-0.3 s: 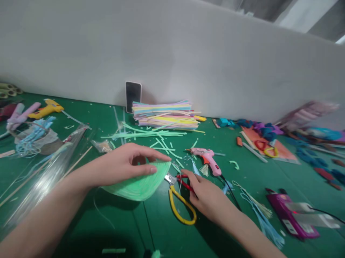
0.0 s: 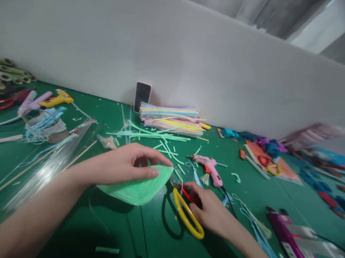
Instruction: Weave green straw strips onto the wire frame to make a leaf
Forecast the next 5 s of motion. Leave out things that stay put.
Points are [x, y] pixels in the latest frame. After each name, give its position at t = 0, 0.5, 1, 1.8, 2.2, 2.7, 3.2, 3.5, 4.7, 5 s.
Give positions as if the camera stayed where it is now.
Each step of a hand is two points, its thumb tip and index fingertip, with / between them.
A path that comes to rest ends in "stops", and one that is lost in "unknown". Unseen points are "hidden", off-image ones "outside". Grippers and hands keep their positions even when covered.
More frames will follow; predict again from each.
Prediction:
green woven leaf on wire frame: [137, 186] [137, 183] [136, 180] [141, 185] [141, 185] [140, 183] [139, 183] [139, 182] [137, 175] [137, 175]
large scissors with red and yellow handles: [182, 193] [217, 193] [216, 200] [208, 187] [211, 189] [210, 186] [210, 182] [209, 173] [197, 161] [195, 161]
left hand: [162, 173]/[172, 166] [161, 169]/[170, 165] [160, 164]/[168, 162] [162, 169]/[173, 168] [162, 169]/[172, 168] [161, 167]/[170, 168] [159, 168]/[168, 166] [159, 167]/[167, 165] [156, 161]/[162, 158] [154, 162]/[161, 159]
right hand: [192, 202]/[182, 187] [227, 199]/[206, 187] [198, 204]/[195, 182] [217, 190]/[206, 173] [217, 191]/[206, 174] [215, 186]/[206, 170] [221, 177]/[208, 167] [213, 167]/[208, 162] [202, 153]/[200, 154] [198, 152]/[201, 155]

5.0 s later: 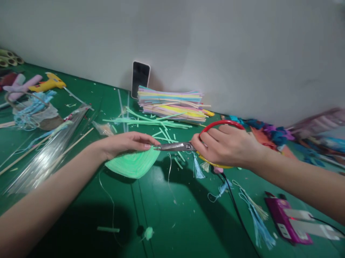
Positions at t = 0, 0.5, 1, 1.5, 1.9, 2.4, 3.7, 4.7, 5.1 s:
green woven leaf on wire frame: [134, 162] [134, 164] [138, 165] [139, 168] [139, 171] [141, 170] [159, 153] [166, 136] [170, 123]
large scissors with red and yellow handles: [195, 148] [193, 151] [203, 159] [189, 186] [191, 188] stops
left hand: [152, 149]/[159, 146] [153, 151]/[160, 149] [159, 151]/[158, 157] [167, 156]/[164, 159] [166, 159]/[163, 162] [167, 162]/[164, 149] unknown
right hand: [199, 138]/[202, 141] [199, 142]/[204, 148] [191, 180]/[199, 157] [193, 188]/[190, 173] [178, 165]/[167, 166] [168, 156]/[169, 164] [177, 141]/[182, 149] [174, 147]/[180, 139] [180, 133]/[184, 127]

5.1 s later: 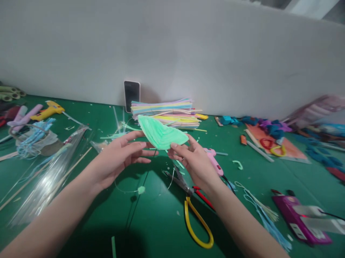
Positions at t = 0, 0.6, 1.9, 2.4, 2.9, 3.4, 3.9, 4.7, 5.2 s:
green woven leaf on wire frame: [162, 135] [171, 125] [155, 145] [157, 144] [145, 157] [146, 161] [151, 172] stops
large scissors with red and yellow handles: [191, 195] [191, 195] [191, 195] [191, 195] [191, 195] [193, 193] [198, 194] [198, 193] [205, 200]
bunch of long green strips: [135, 132] [135, 132] [135, 132] [135, 132] [135, 132] [135, 132] [135, 132] [144, 120] [156, 143]
left hand: [151, 143]/[155, 134] [130, 125]/[158, 131] [143, 134]/[147, 136] [133, 139]/[140, 138] [126, 151]/[133, 150] [128, 155]/[131, 154] [130, 157]/[130, 159] [143, 125]/[142, 123] [149, 140]/[135, 150]
right hand: [171, 144]/[175, 137] [192, 134]/[170, 128] [168, 148]/[170, 152] [171, 148]/[169, 150] [178, 168]/[178, 160] [182, 176]/[186, 171] [191, 178]/[196, 178] [191, 179]/[194, 176] [184, 167]/[174, 163]

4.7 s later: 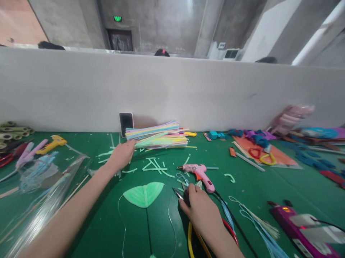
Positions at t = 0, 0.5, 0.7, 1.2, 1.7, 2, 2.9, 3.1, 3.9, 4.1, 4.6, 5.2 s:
bunch of long green strips: [136, 145] [136, 166] [140, 174] [146, 182] [137, 170] [117, 156] [123, 166] [127, 168] [149, 180] [140, 192] [136, 196] [140, 194]
pink hot glue gun: [200, 173] [200, 173] [200, 173] [200, 173] [200, 173] [200, 173] [205, 167] [203, 170] stops
short green strip: hidden hidden hidden [193, 185] [184, 168] [156, 178] [161, 173] [161, 173] hidden hidden hidden hidden
left hand: [137, 149]/[136, 147] [138, 163]/[126, 174] [141, 175]/[129, 186] [145, 181]/[131, 192] [134, 168]/[128, 176] [125, 161]/[125, 162] [129, 168]/[125, 177] [132, 173]/[128, 181] [127, 154]/[132, 162] [131, 153]/[134, 163] [156, 178]/[153, 188] [160, 185]/[153, 187]
right hand: [185, 198]/[187, 196] [170, 185]/[164, 183] [166, 191]/[164, 182] [171, 188]/[170, 188] [185, 177]/[184, 175] [168, 179]/[168, 178] [207, 175]/[213, 174] [178, 177]/[179, 173] [162, 163]/[158, 172] [155, 172]/[150, 182] [140, 189]/[140, 194] [141, 190]/[138, 194]

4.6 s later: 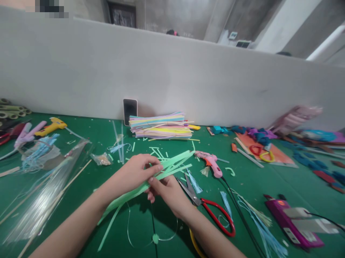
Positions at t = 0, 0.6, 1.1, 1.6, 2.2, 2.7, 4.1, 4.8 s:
bunch of long green strips: [148, 182] [152, 180] [148, 174] [149, 176] [147, 179] [141, 172] [162, 174] [146, 143]
left hand: [163, 166]/[159, 175] [167, 173]/[159, 175] [161, 158]/[154, 168] [164, 163]/[156, 170] [164, 165]/[158, 171] [159, 160]/[150, 164] [169, 176]/[166, 176] [155, 144]/[148, 144]
right hand: [148, 176]/[146, 180] [148, 177]/[144, 181] [149, 176]/[143, 182] [148, 176]/[144, 182] [145, 182]/[144, 189] [145, 182]/[140, 191] [167, 160]/[159, 169] [204, 150]/[201, 152]

